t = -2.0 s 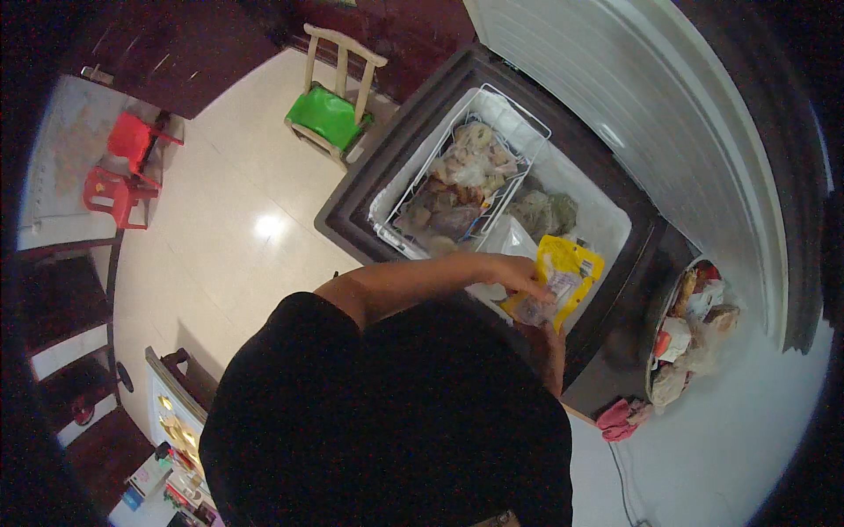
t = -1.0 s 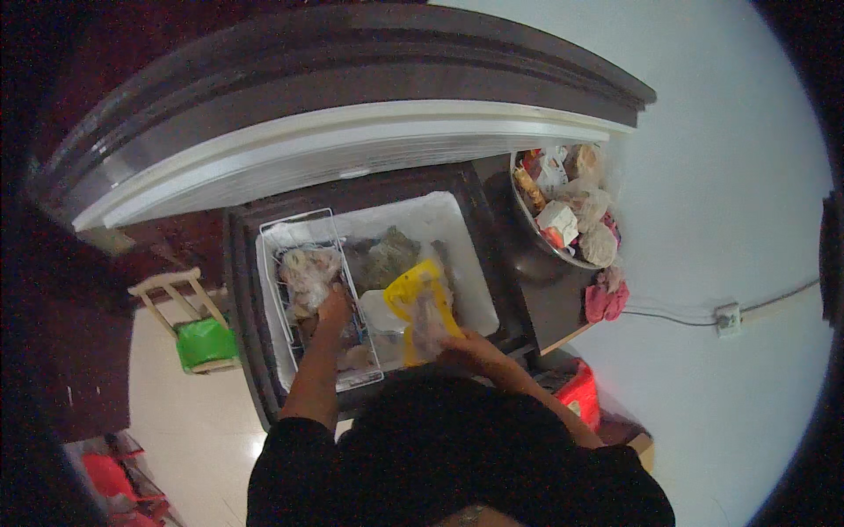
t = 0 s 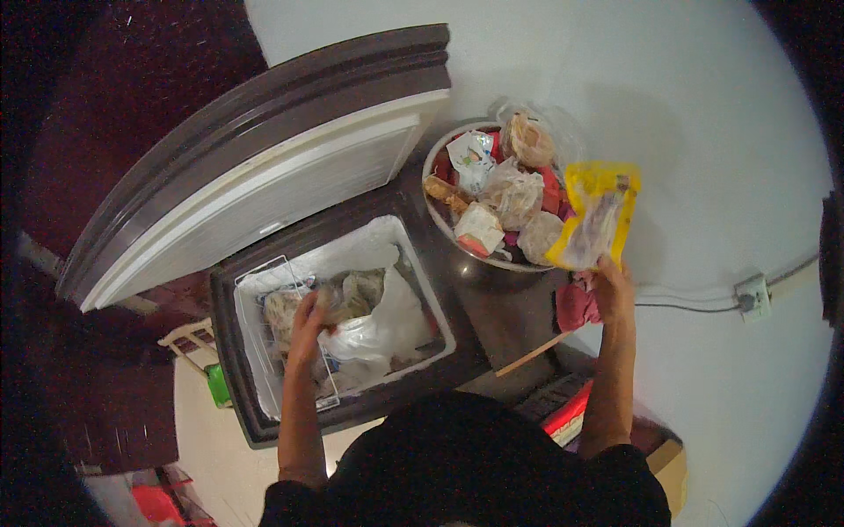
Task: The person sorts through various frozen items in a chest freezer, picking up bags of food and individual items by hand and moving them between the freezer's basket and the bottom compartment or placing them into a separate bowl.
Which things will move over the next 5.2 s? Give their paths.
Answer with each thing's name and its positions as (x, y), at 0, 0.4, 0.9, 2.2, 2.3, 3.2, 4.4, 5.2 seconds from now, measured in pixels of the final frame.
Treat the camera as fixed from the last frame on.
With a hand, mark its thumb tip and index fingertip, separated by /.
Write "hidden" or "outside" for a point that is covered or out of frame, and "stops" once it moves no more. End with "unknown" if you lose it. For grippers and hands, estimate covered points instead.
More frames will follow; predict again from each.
yellow food packet: (596, 217) (535, 150) (547, 156) (538, 145) stops
small plastic-wrapped frozen lump: (326, 299) (498, 144) (473, 162) hidden hidden hidden hidden hidden
clear bag of yellowish food pieces: (282, 316) (282, 316) (282, 316) (299, 307) (303, 305) (269, 332) (284, 329) (319, 333)
left hand: (320, 304)/(321, 293) (512, 156)/(491, 132) (330, 343)/(332, 342) (334, 331)/(328, 327) (331, 324)/(325, 322) (238, 296)/(248, 295) (282, 353)/(287, 342) (316, 352)/(316, 355)
right hand: (603, 261)/(596, 250) (573, 183)/(587, 162) (561, 214)/(566, 187) (366, 337)/(353, 349) (351, 327)/(343, 342) (299, 337)/(293, 316) (255, 300)/(258, 300) (357, 310)/(354, 303)

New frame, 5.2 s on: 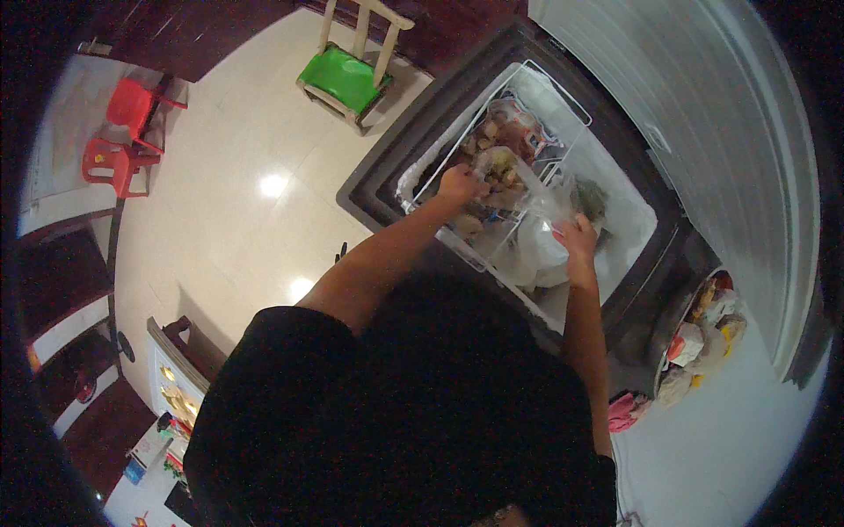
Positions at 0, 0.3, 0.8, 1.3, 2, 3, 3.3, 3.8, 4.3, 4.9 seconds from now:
clear bag of yellowish food pieces: (508, 180) (508, 184) (508, 180) (500, 185) (485, 218) (494, 228) (492, 223) (497, 229) (486, 225) (482, 216)
small tan food piece: hidden hidden hidden hidden (516, 188) hidden hidden hidden (500, 228) hidden
left hand: (481, 185)/(474, 183) (489, 163)/(482, 163) (495, 160)/(485, 163) (506, 215)/(499, 211) (512, 276)/(510, 261) (498, 163)/(498, 153) (511, 154)/(510, 138) (512, 145)/(509, 129) (521, 217)/(524, 217) (458, 212)/(449, 200)
right hand: (562, 222)/(564, 213) (563, 221)/(562, 215) (564, 217)/(569, 209) (520, 180)/(543, 144) (509, 204)/(509, 197) (543, 258)/(538, 254) (544, 253)/(545, 245) (549, 244)/(546, 239) (569, 230)/(564, 223) (555, 232)/(537, 218)

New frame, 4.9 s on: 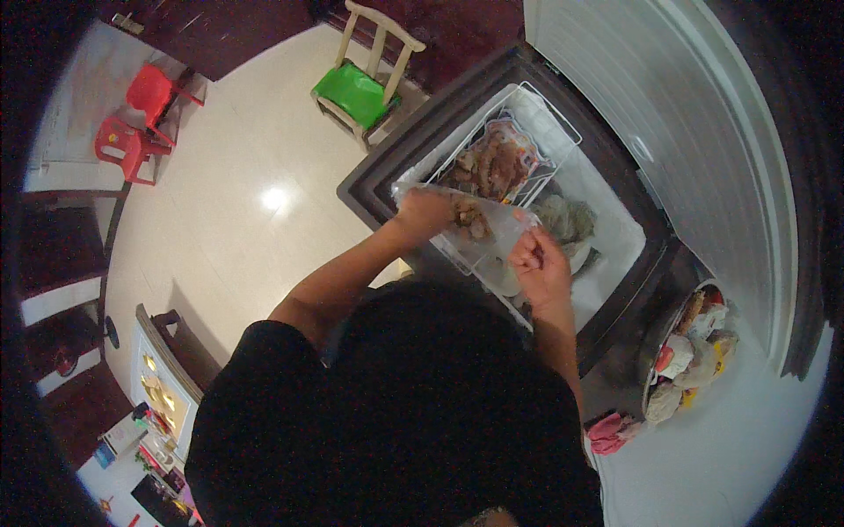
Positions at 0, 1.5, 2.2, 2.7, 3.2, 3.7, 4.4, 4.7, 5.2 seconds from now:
clear bag of yellowish food pieces: (472, 224) (705, 393) (699, 357) (707, 358) stops
leaf-wrapped rice dumpling: hidden hidden hidden hidden hidden hidden (510, 200) (552, 269) (642, 325)
left hand: (450, 219)/(442, 208) (773, 411)/(773, 405) (716, 350)/(725, 351) (516, 144)/(525, 134) (468, 205)/(472, 196) (478, 196)/(484, 191) (501, 211)/(508, 193) (550, 276)/(552, 257) (601, 329)/(603, 320)
right hand: (538, 231)/(522, 219) (753, 485)/(766, 454) (685, 472)/(696, 452) (685, 468)/(692, 461) (623, 309)/(624, 294) (569, 319)/(568, 310) (545, 300)/(551, 282) (542, 293)/(550, 264) (691, 412)/(693, 390)

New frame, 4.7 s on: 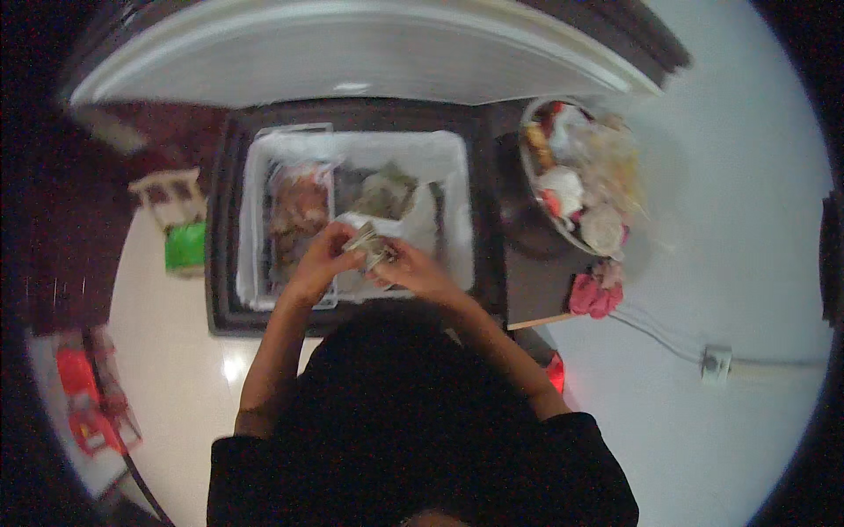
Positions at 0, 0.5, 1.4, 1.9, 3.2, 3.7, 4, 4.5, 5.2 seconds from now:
leaf-wrapped rice dumpling: (371, 246) (506, 206) (637, 173) hidden hidden hidden hidden hidden hidden
reddish slab of cured meat: (305, 199) (305, 199) (305, 199) (305, 199) (305, 199) (305, 199) (305, 199) (311, 189) (312, 183)
left hand: (366, 256)/(360, 239) (451, 250)/(450, 241) (236, 248)/(241, 243) (312, 239)/(305, 232) (319, 203)/(299, 209) (329, 188)/(317, 202) (328, 190)/(320, 204) (331, 197)/(327, 197) (345, 195)/(341, 197)
right hand: (380, 271)/(376, 241) (620, 226)/(607, 205) (634, 182)/(640, 170) (664, 209)/(661, 201) (459, 280)/(458, 281) (458, 282)/(457, 284) (446, 277)/(446, 278) (434, 278)/(434, 280) (428, 282)/(427, 285)

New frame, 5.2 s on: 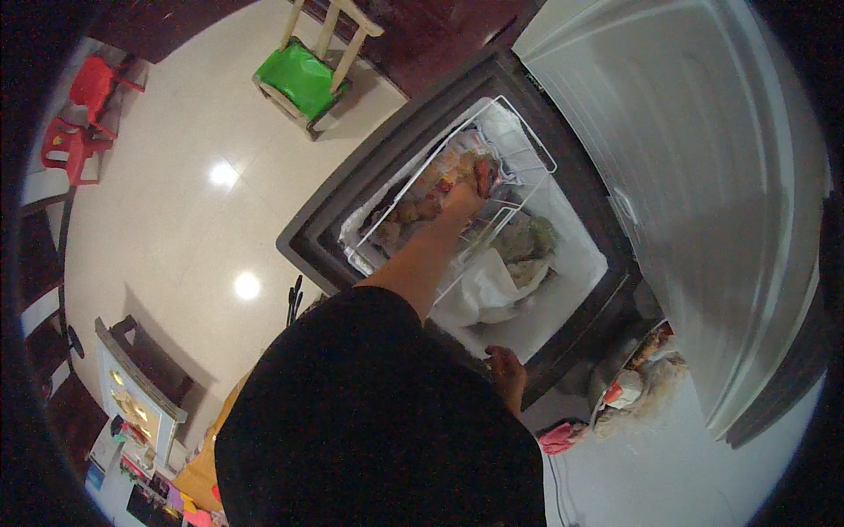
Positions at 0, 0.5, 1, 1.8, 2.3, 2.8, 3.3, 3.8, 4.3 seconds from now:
long fried dough stick: (467, 171) (471, 189) (532, 223) (516, 288) (520, 298) (538, 299) (581, 352) (640, 465) (649, 437)
reddish slab of cured meat: (483, 177) (489, 181) (575, 294) (596, 374) (590, 377) (576, 353) (610, 392) (643, 470) (662, 445)
left hand: (484, 198)/(476, 191) (488, 171)/(494, 177) (526, 297)/(535, 243) (516, 290)/(558, 277) (520, 298)/(568, 293) (535, 323)/(557, 288) (574, 364)/(595, 339) (642, 431)/(664, 413) (671, 406)/(692, 396)
right hand: (497, 355)/(493, 352) (497, 344)/(494, 340) (550, 296)/(574, 264) (606, 356)/(595, 306) (598, 356)/(579, 308) (585, 341)/(572, 298) (574, 386)/(579, 346) (628, 477)/(641, 449) (647, 453)/(656, 430)

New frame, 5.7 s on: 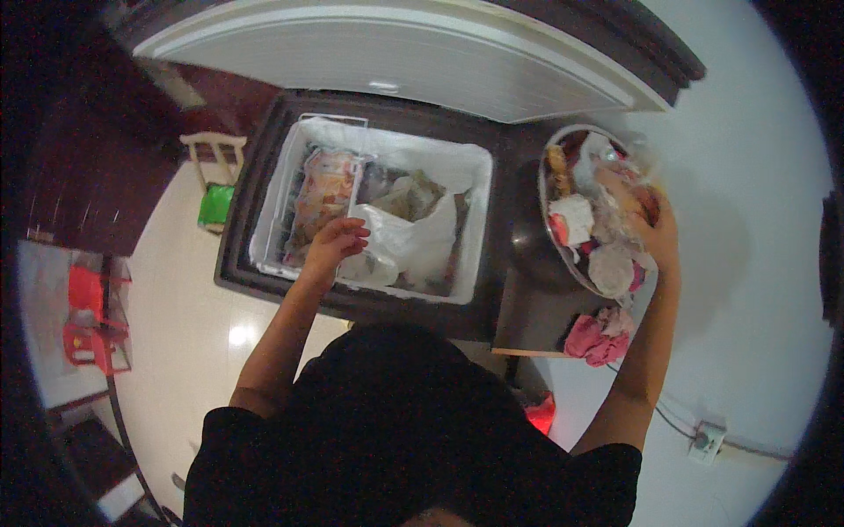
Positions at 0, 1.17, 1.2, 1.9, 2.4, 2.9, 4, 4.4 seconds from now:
clear bag of dark frozen food: hidden (362, 234) (362, 234) (355, 240) (310, 191) (313, 174) (382, 192) (385, 190)
left hand: (358, 236)/(364, 223) (354, 237)/(356, 224) (356, 239)/(359, 225) (356, 248)/(353, 225) (307, 185)/(313, 176) (289, 185)/(301, 140) (342, 238)/(348, 193) (333, 236)/(334, 177)
right hand: (639, 211)/(647, 190) (480, 287)/(481, 272) (482, 290)/(483, 275) (453, 295)/(447, 277) (426, 279)/(424, 266) (354, 221)/(351, 196) (384, 218)/(393, 182) (393, 226)/(422, 154)

